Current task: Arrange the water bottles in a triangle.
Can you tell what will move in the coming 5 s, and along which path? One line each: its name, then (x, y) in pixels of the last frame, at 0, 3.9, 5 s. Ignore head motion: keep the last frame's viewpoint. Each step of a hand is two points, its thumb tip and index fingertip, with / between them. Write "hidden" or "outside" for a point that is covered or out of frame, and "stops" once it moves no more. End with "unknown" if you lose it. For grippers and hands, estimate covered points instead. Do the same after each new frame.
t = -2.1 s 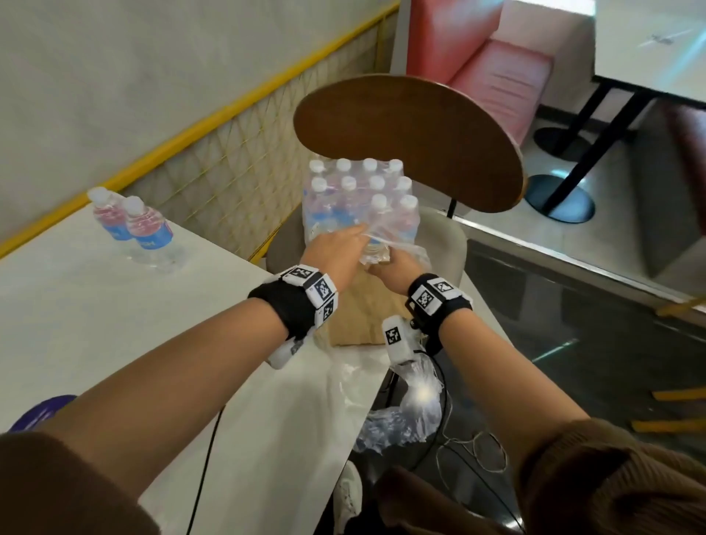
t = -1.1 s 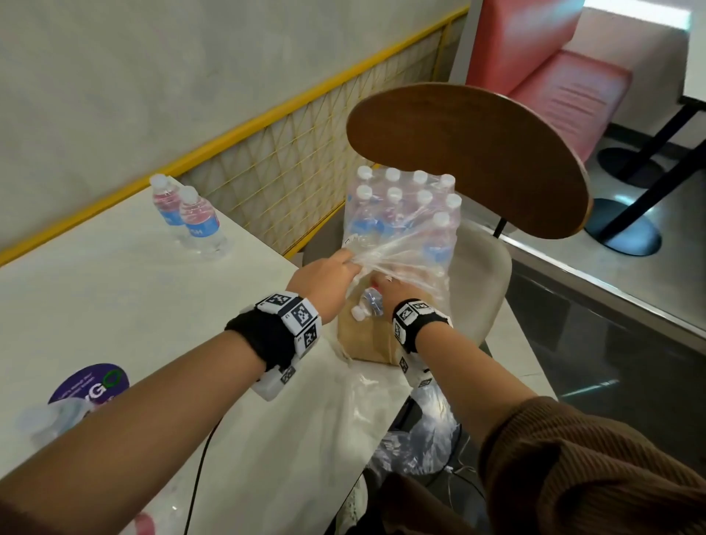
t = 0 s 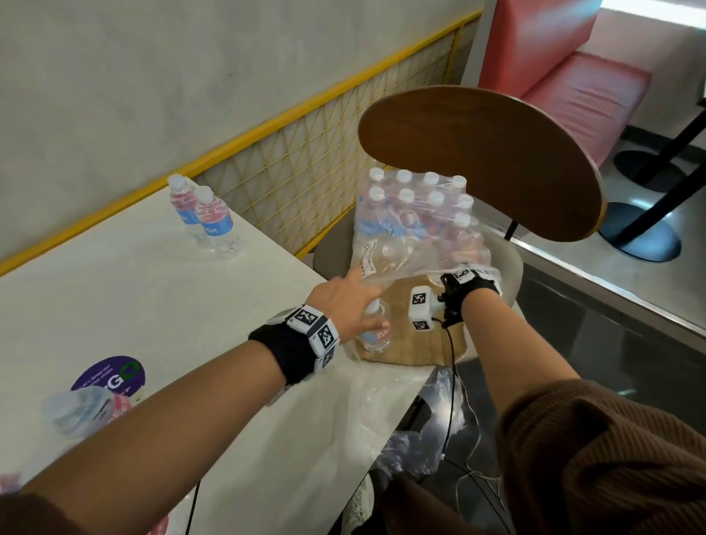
small water bottle: (463, 211) (464, 218) (346, 277)
left hand: (389, 319)/(381, 288) (365, 302)/(400, 282) (350, 320)/(350, 276)
right hand: (442, 288)/(444, 259) (437, 235)/(447, 225) (421, 286)/(428, 257)

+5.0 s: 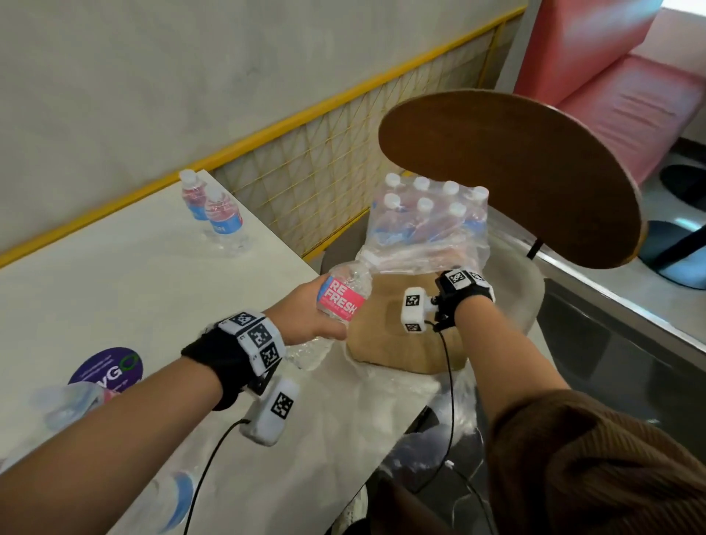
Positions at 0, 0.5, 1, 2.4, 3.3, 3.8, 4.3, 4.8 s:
small water bottle: (342, 296) (328, 307) (262, 347) hidden (199, 376) stops
small water bottle: (450, 226) (417, 277) (284, 444) hidden hidden hidden hidden hidden
small water bottle: (420, 223) (420, 223) (420, 223) (420, 223) (415, 256) (389, 329) (359, 327) (342, 320)
small water bottle: (388, 221) (388, 221) (388, 221) (388, 221) (388, 221) (388, 221) (388, 221) (404, 247)
left hand: (347, 337)/(352, 290) (340, 333)/(332, 290) (279, 342)/(286, 323) (371, 336)/(389, 332) (391, 315)/(405, 287) (405, 360)/(398, 305) (374, 351)/(369, 313) (359, 341)/(350, 300)
right hand: (429, 303)/(440, 273) (413, 300)/(425, 297) (286, 473)/(261, 423) (300, 402)/(304, 382) (408, 287)/(421, 275) (387, 337)/(381, 312) (420, 301)/(428, 270) (413, 271)/(420, 262)

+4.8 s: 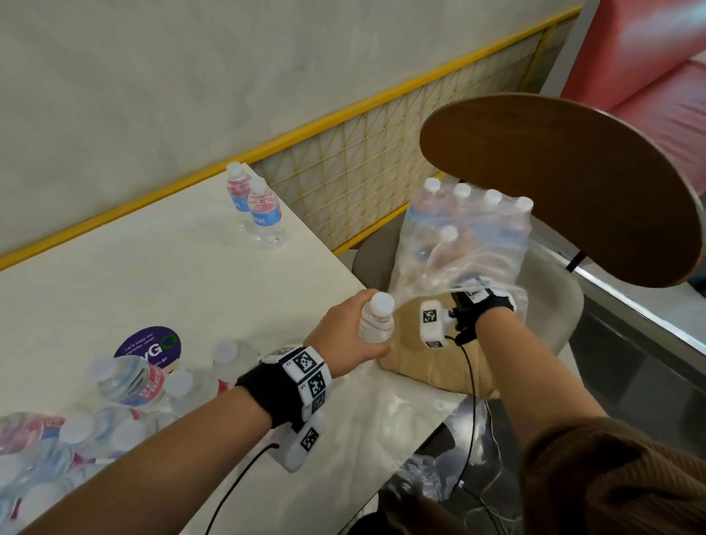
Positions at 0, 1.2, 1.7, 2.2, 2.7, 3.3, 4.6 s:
small water bottle: (376, 320) (251, 530) outside outside (195, 512) (213, 491) hidden
small water bottle: (442, 252) (270, 494) (264, 483) (263, 485) (263, 485) (267, 481) (208, 494)
left hand: (395, 343)/(388, 301) outside/(272, 497) outside/(208, 530) (11, 490)/(7, 419) outside outside (267, 350)/(256, 347)
right hand: (450, 277)/(456, 268) (296, 504)/(271, 469) (272, 507)/(300, 431) outside outside/(183, 506) (289, 450)/(311, 458) (367, 374)/(360, 380)

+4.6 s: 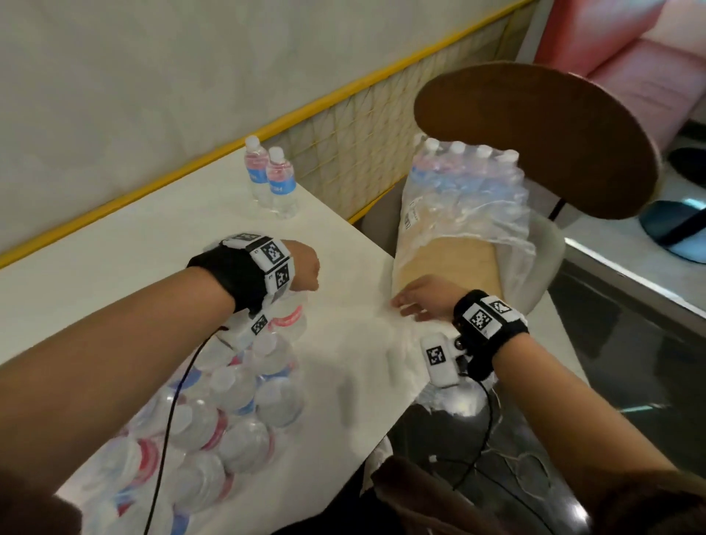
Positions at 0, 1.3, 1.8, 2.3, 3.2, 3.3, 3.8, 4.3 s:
clear plastic pack wrap with cardboard base: (463, 232) (467, 210) (461, 227) stops
small water bottle: (452, 167) hidden (436, 241) (428, 260) (408, 254) (398, 243) (348, 272) (314, 314)
small water bottle: (478, 170) (478, 170) (478, 170) (478, 169) (449, 253) (446, 263) (361, 364) (328, 393)
left hand: (315, 281)/(302, 283) (439, 210)/(451, 224) (430, 262)/(441, 224) (438, 271)/(431, 241) (418, 269)/(412, 242) (408, 259)/(399, 231) (355, 285)/(352, 251) (328, 289)/(330, 265)

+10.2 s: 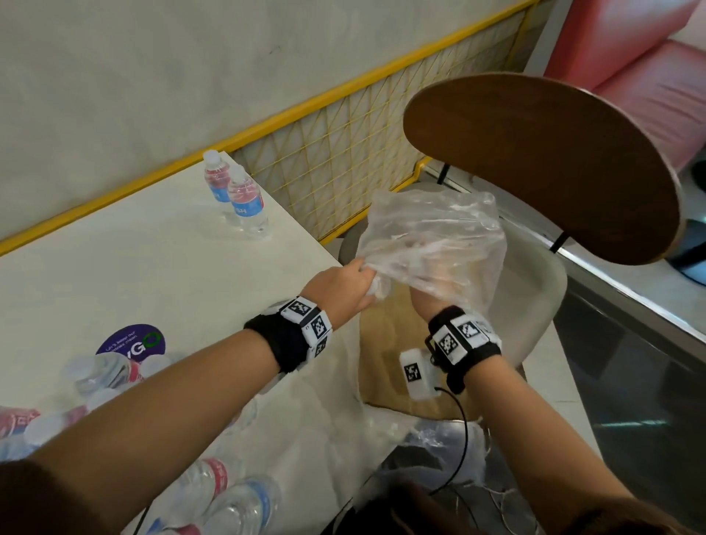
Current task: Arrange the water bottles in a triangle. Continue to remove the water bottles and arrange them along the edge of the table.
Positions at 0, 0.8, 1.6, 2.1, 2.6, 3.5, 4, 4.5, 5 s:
clear plastic pack wrap with cardboard base: (428, 281) (464, 233) (459, 224) stops
small water bottle: (378, 286) (426, 278) (262, 357) (241, 356) (191, 322) (180, 308) stops
small water bottle: hidden (355, 357) (316, 372) (295, 310) (274, 251) (257, 215) (256, 215) (255, 215) (245, 215)
left hand: (376, 289)/(367, 272) (439, 262)/(418, 249) (275, 343)/(264, 318) (241, 351)/(249, 324) (188, 311)/(204, 276) (177, 302)/(190, 268) (177, 300)/(189, 268) (177, 300)/(189, 268) (183, 301)/(188, 269)
right hand: (406, 282)/(412, 277) (352, 351)/(355, 328) (319, 367)/(311, 346) (305, 296)/(300, 276) (286, 236)/(270, 221) (264, 202)/(258, 182) (266, 202)/(261, 180) (264, 202)/(265, 181) (255, 210)/(263, 172)

